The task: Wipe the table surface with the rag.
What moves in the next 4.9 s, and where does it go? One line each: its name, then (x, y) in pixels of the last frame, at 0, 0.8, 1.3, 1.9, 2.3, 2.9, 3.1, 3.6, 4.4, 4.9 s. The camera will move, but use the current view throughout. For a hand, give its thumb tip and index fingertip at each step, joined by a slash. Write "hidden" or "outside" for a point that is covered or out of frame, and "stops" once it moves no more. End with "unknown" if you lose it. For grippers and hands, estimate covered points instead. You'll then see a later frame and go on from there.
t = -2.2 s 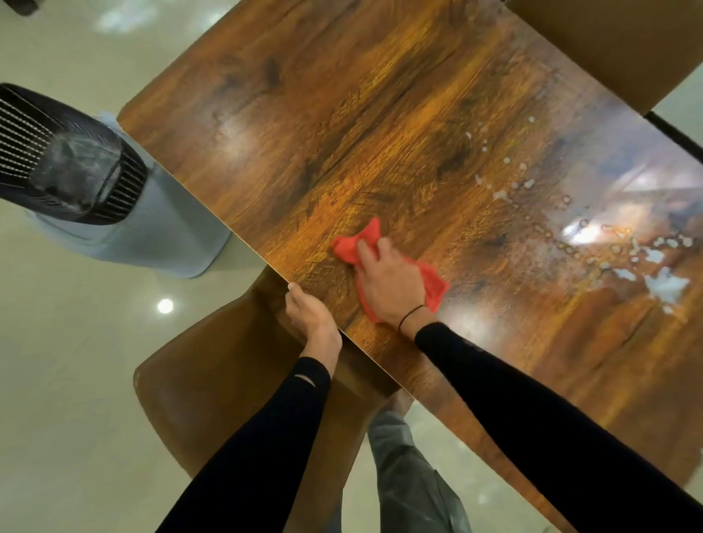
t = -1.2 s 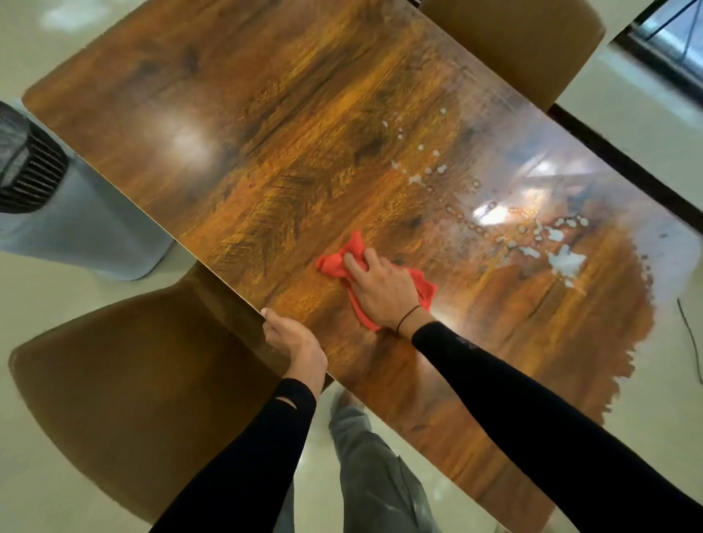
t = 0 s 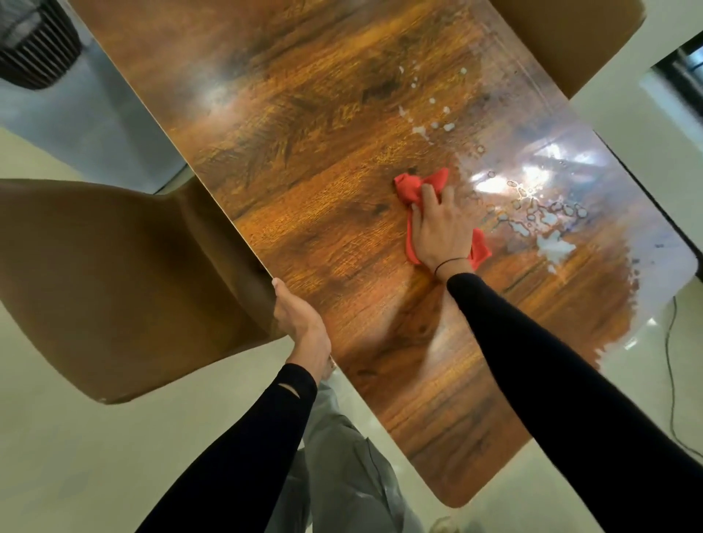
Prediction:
red rag: (437, 217) (442, 280) (431, 327) (431, 364) (502, 325) (461, 445) (498, 412) (510, 408) (548, 393) (629, 317)
left hand: (276, 285)/(281, 296) (315, 349)/(321, 339) (329, 373)/(361, 360) (341, 393)/(372, 378) (352, 415)/(376, 395) (364, 432)/(386, 405) (372, 438)/(392, 411) (388, 479)/(416, 449) (436, 503)/(443, 463) (528, 431)/(514, 405)
right hand: (416, 202)/(425, 195) (418, 268)/(426, 257) (411, 324)/(410, 305) (413, 361)/(413, 339) (483, 315)/(489, 302) (444, 454)/(433, 425) (478, 416)/(472, 393) (494, 407)/(497, 381) (532, 400)/(523, 376) (612, 315)/(610, 299)

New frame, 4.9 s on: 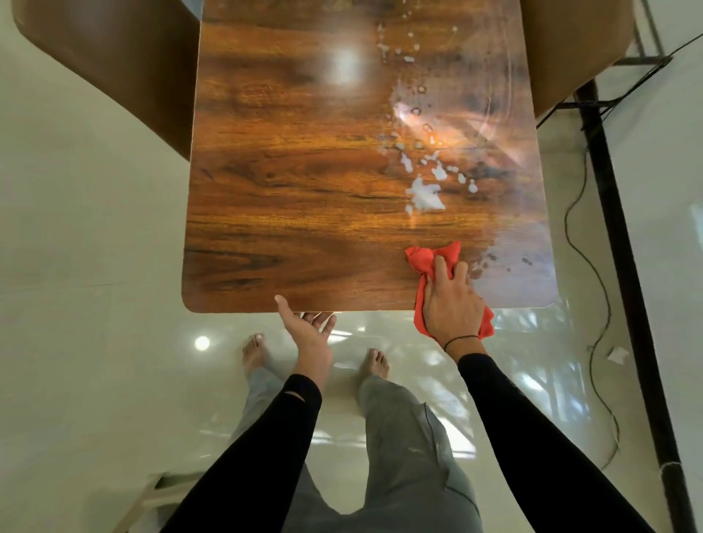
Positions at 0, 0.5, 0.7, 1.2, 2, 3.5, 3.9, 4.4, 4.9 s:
red rag: (446, 289) (482, 288) (437, 283) (376, 270) (558, 258) (409, 185) (424, 220) (416, 191) (389, 196)
left hand: (282, 294)/(304, 296) (347, 277)/(365, 311) (332, 258)/(344, 281) (308, 228)/(315, 243) (388, 201)/(394, 216) (344, 174)/(357, 194) (330, 156)/(348, 181) (319, 142)/(341, 166) (310, 150)/(332, 173)
right hand: (431, 276)/(441, 266) (477, 271)/(489, 267) (428, 271)/(443, 258) (355, 263)/(365, 241) (563, 235)/(567, 240) (388, 169)/(392, 163) (405, 221)/(399, 203) (414, 147)/(415, 153) (361, 200)/(375, 160)

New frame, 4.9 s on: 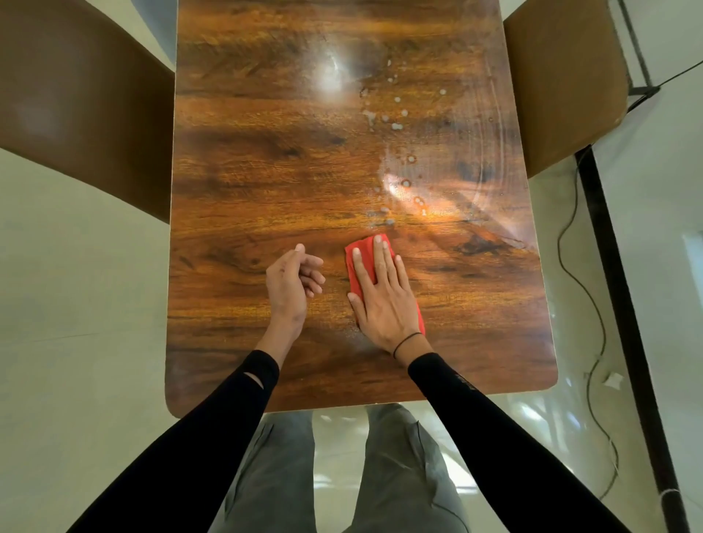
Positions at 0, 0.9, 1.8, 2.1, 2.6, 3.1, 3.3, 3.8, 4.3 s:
red rag: (381, 284) (451, 262) (349, 290) (368, 225) (388, 130) (423, 278) (458, 321) (449, 178) (489, 270)
left hand: (296, 248)/(320, 267) (311, 269)/(313, 281) (277, 235)/(293, 253) (325, 234)/(339, 252) (354, 254)/(373, 261) (373, 278)/(396, 280) (387, 293)/(410, 294) (414, 290)/(437, 283) (448, 313)/(465, 298)
right hand: (352, 288)/(366, 247) (452, 262)/(459, 219) (353, 306)/(316, 279) (378, 227)/(339, 213) (388, 124)/(363, 101) (430, 303)/(396, 286) (470, 338)/(433, 331) (444, 182)/(417, 165) (491, 282)/(458, 269)

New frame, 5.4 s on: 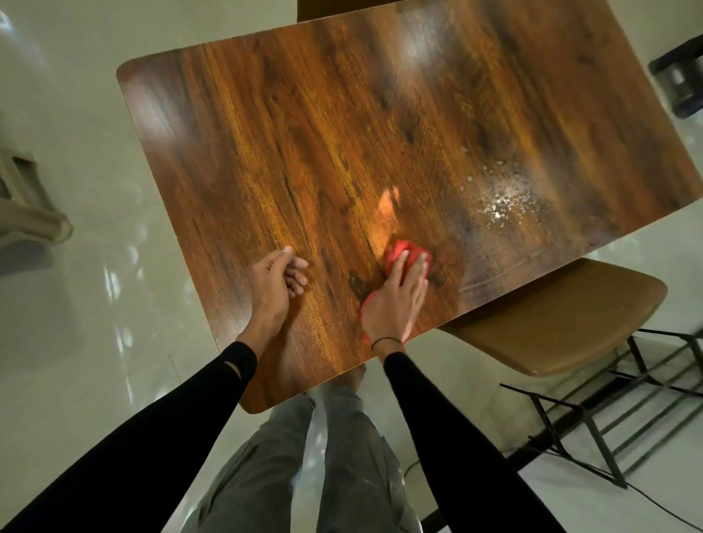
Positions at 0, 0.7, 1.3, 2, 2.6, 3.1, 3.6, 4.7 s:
red rag: (395, 286) (449, 245) (500, 217) (424, 282) (459, 261) (482, 297) (442, 201) (512, 248)
left hand: (286, 250)/(305, 266) (369, 259)/(372, 271) (398, 275)/(411, 291) (401, 328)/(420, 330) (399, 355)/(393, 337) (407, 351)/(405, 319) (414, 337)/(420, 336) (478, 324)/(457, 293)
right hand: (387, 290)/(414, 251) (450, 249)/(435, 218) (488, 222)/(513, 186) (422, 295)/(397, 268) (459, 256)/(433, 261) (488, 298)/(468, 319) (440, 200)/(413, 191) (516, 256)/(489, 258)

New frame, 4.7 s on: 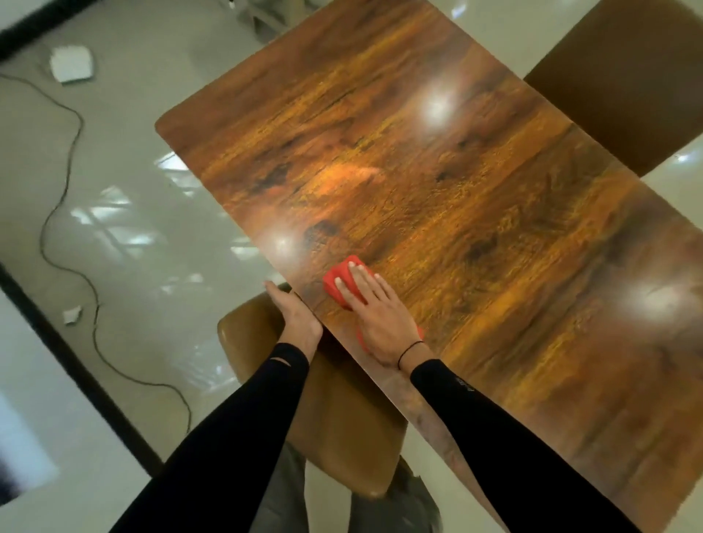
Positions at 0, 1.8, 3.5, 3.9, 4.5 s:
red rag: (365, 301) (449, 289) (485, 447) (548, 518) outside
left hand: (266, 274)/(305, 270) (320, 345)/(347, 351) (397, 402)/(421, 409) (441, 461)/(447, 453) (468, 496)/(467, 480)
right hand: (360, 312)/(342, 274) (444, 301)/(446, 257) (494, 460)/(449, 464) outside outside

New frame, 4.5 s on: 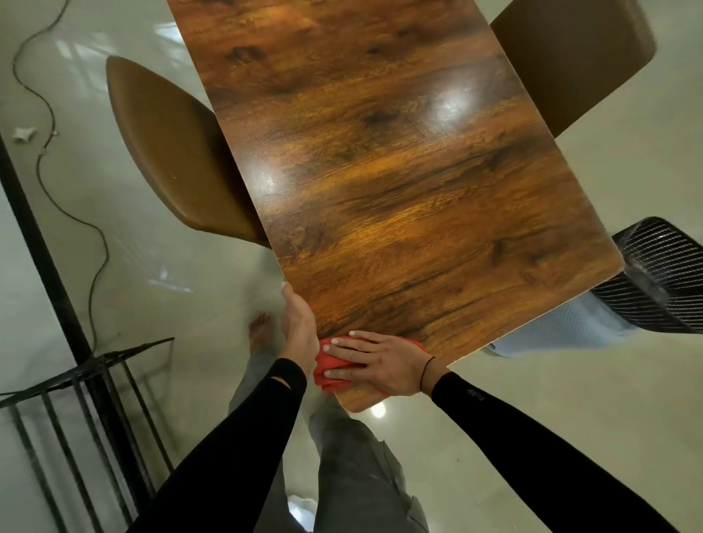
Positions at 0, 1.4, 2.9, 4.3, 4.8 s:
red rag: (360, 363) (314, 233) (405, 172) (495, 250) (460, 260)
left hand: (283, 282)/(300, 299) (222, 127)/(230, 158) (277, 64)/(279, 67) (406, 140)/(402, 147) (448, 183)/(443, 189)
right hand: (366, 391)/(326, 360) (309, 244)/(302, 207) (400, 168)/(426, 148) (494, 243)/(527, 240) (457, 259)/(491, 251)

